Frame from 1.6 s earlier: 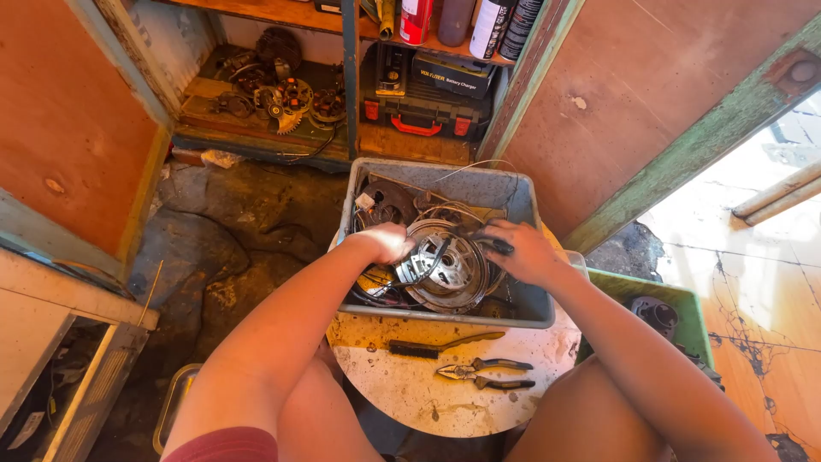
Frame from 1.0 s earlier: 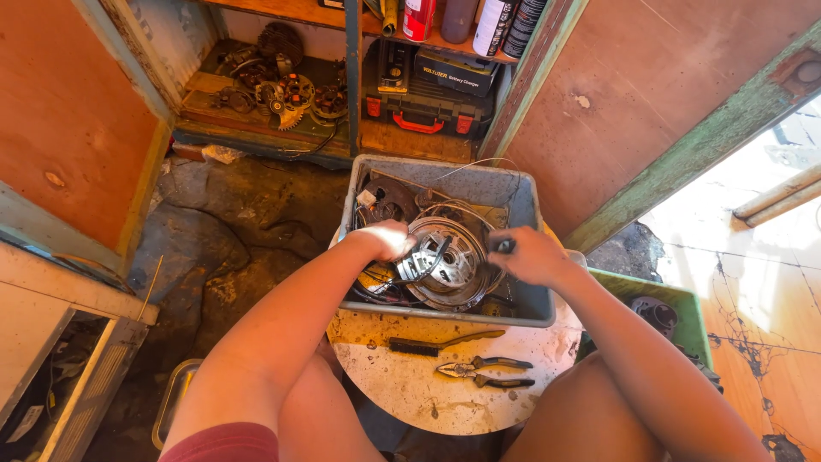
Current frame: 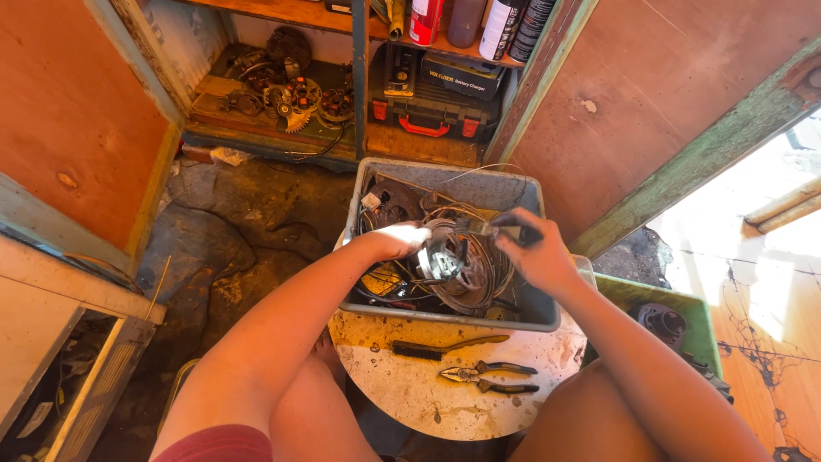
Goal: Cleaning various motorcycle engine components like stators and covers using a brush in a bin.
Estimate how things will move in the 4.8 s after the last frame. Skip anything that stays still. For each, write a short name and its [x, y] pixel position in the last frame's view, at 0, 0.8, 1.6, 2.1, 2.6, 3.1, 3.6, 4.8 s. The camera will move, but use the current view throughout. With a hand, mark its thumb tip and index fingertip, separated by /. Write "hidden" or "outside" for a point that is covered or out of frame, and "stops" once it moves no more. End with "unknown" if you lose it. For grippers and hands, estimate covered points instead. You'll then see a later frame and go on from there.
black-handled paintbrush: [490, 230] [485, 219] [584, 228] [568, 275] [517, 239] [511, 246] [471, 242] [483, 260]
left hand: [425, 230]/[420, 237] [430, 241]/[427, 242] [444, 238]/[432, 258] [443, 232]/[424, 251] [442, 235]/[430, 248] [460, 253]/[451, 252] [431, 229]/[426, 231] [428, 238]/[417, 242]
right hand: [489, 242]/[489, 233] [480, 215]/[480, 222] [594, 214]/[592, 216] [571, 265]/[567, 266] [532, 226]/[531, 226] [520, 229]/[522, 233] [461, 251]/[466, 238] [480, 270]/[467, 269]

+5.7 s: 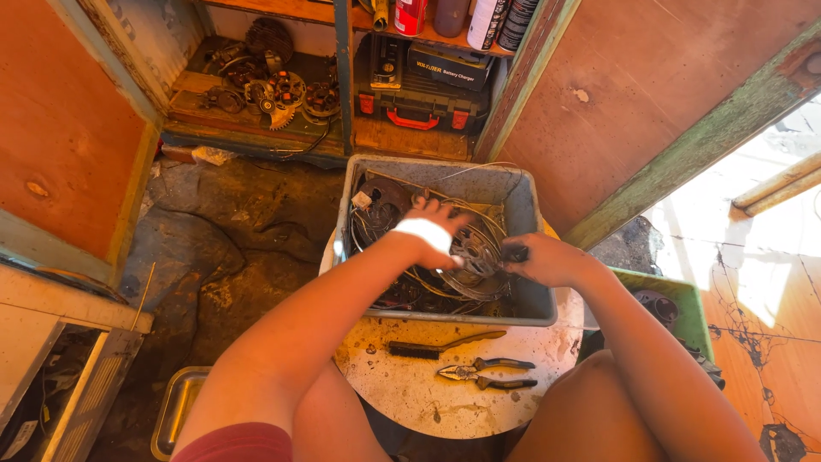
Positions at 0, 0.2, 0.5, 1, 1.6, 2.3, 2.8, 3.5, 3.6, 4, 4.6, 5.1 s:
black-handled paintbrush: [505, 254] [511, 254] [515, 255] [527, 241] [509, 290] stops
round silver metal pulley plate: [467, 255] [473, 254] [477, 255] [467, 243] [431, 240] [448, 234] [478, 234] [506, 213] [512, 215] [517, 218] [519, 215] [500, 238]
left hand: [464, 265]/[467, 220] [474, 275]/[476, 233] [495, 284]/[500, 235] [476, 279]/[494, 209] [427, 287]/[445, 206] [459, 292]/[438, 224] [496, 282]/[475, 193] [468, 225]/[447, 217] [491, 224]/[459, 197] [509, 257]/[467, 241] [528, 240]/[477, 250] [521, 297]/[501, 209]
right hand: [507, 262]/[499, 246] [511, 260]/[502, 247] [511, 265]/[502, 253] [530, 247]/[530, 239] [488, 287]/[504, 231] [480, 239]/[508, 201] [514, 226]/[538, 197] [549, 209]/[570, 194] [553, 212]/[562, 201] [559, 211]/[567, 204] [557, 218]/[575, 214] [528, 224]/[542, 212]

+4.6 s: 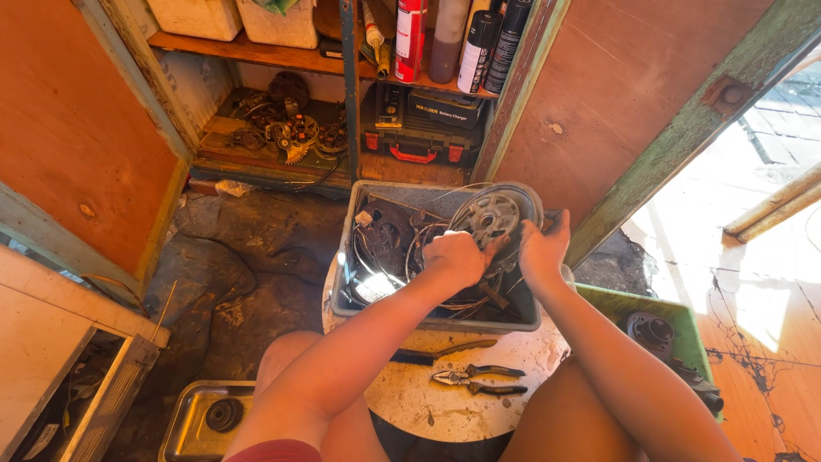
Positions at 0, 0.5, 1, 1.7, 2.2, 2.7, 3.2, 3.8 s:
round silver metal pulley plate: [495, 223] [480, 244] [468, 251] [469, 254] [478, 233] [457, 217] [438, 268] [437, 272]
left hand: [502, 243]/[461, 257] [494, 289]/[478, 217] [487, 280]/[477, 217] [488, 262]/[478, 223] [438, 220]/[419, 249] [433, 233]/[434, 229] [434, 256]/[421, 258] [437, 260]/[423, 257]
right hand: [527, 225]/[542, 221] [506, 234]/[519, 224] [495, 246]/[505, 233] [499, 240]/[509, 227] [519, 235]/[528, 228] [481, 229]/[498, 225] [432, 265]/[434, 246] [439, 277]/[438, 258]

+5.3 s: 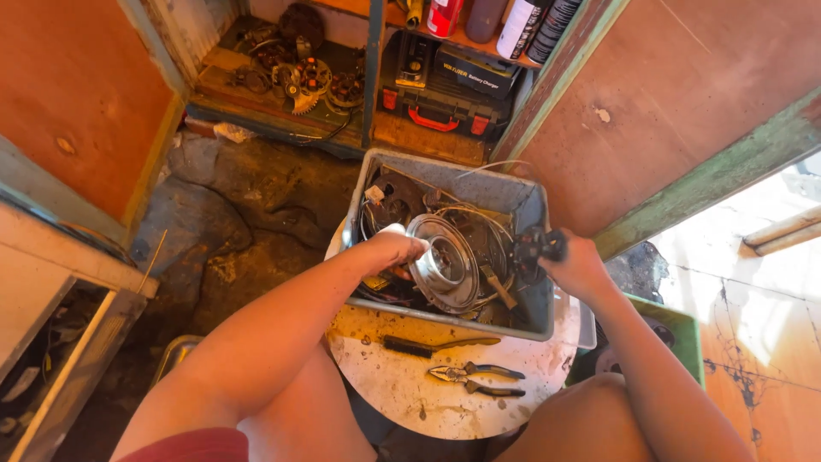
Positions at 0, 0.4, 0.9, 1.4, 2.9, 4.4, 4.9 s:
black-handled paintbrush: [499, 287] [499, 287] [499, 287] [499, 287] [499, 287] [499, 287] [490, 266]
round silver metal pulley plate: [443, 262] [448, 259] [450, 262] [438, 261] [418, 264] stops
stator with copper coils and cable: [529, 250] [520, 259] [528, 252] [510, 251] [479, 245] [479, 213] [479, 207]
left hand: [427, 255]/[418, 253] [416, 255]/[415, 232] [420, 258]/[421, 225] [393, 253]/[403, 246] [368, 212]/[362, 211] [444, 175]/[466, 193] [432, 175]/[464, 195]
right hand: [540, 260]/[547, 243] [533, 254]/[537, 238] [546, 242]/[549, 232] [519, 256]/[522, 239] [494, 248]/[499, 235] [496, 258]/[505, 243] [494, 264]/[492, 263]

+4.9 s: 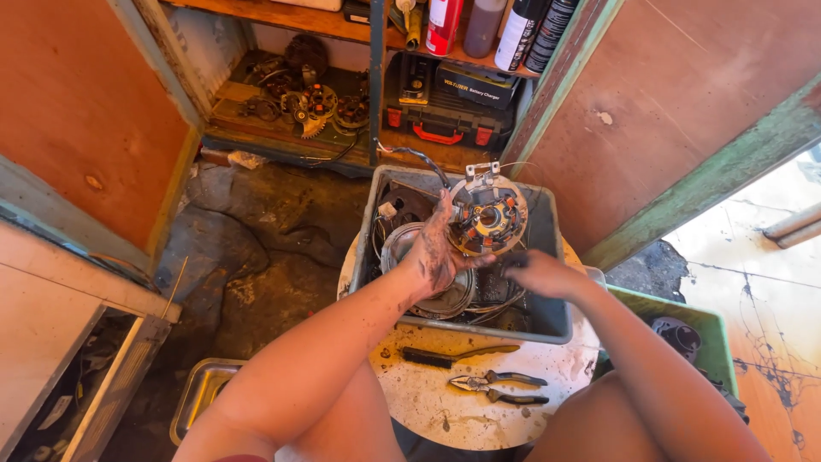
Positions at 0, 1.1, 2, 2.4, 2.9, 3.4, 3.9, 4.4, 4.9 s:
black-handled paintbrush: [503, 273] [571, 221] [557, 237] [561, 225] [528, 258] [541, 238] [515, 255] [525, 242] [605, 251]
stator with copper coils and cable: [488, 216] [479, 210] [471, 205] [462, 204] [455, 206] [449, 197] [453, 195] [462, 199] [454, 203]
left hand: [440, 188]/[472, 205] [451, 182]/[456, 193] [437, 185]/[446, 198] [429, 182]/[431, 194] [416, 178]/[423, 185] [411, 170]/[424, 177] [418, 176]/[429, 182] [418, 181]/[431, 186] [418, 180]/[428, 191]
right hand: [506, 271]/[504, 271] [600, 226]/[594, 223] [567, 240]/[560, 238] [577, 232]/[569, 229] [537, 265]/[526, 268] [556, 242]/[548, 238] [533, 255]/[523, 258] [547, 243]/[540, 242] [600, 247]/[609, 247]

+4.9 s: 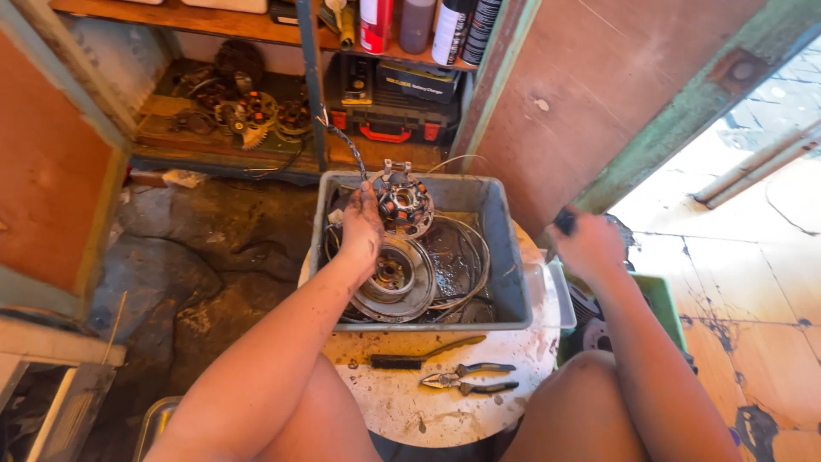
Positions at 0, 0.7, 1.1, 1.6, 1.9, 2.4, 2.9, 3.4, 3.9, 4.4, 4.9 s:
black-handled paintbrush: [552, 234] [550, 221] [492, 214] [500, 228] [496, 226] [482, 229] [473, 233] [475, 236] [469, 226] [493, 216] [485, 209]
stator with copper coils and cable: [403, 203] [409, 229] [425, 242] [422, 231] [407, 207] [408, 199] [411, 199] [409, 200] [427, 228] [440, 251] [440, 258]
left hand: [363, 184]/[375, 193] [391, 191]/[405, 206] [412, 202]/[414, 221] [406, 192]/[416, 206] [373, 181]/[389, 192] [355, 193]/[368, 184] [374, 183]/[385, 197] [369, 182]/[381, 198] [401, 189]/[414, 202] [419, 211]/[426, 225] [418, 210]/[429, 228]
right hand: [547, 230]/[556, 229] [555, 215]/[557, 211] [511, 218]/[505, 212] [503, 232]/[496, 226] [502, 229]/[493, 223] [498, 221]/[494, 231] [491, 220]/[484, 233] [491, 218]/[487, 233] [477, 231]/[471, 227] [517, 206]/[511, 214] [512, 198]/[500, 201]

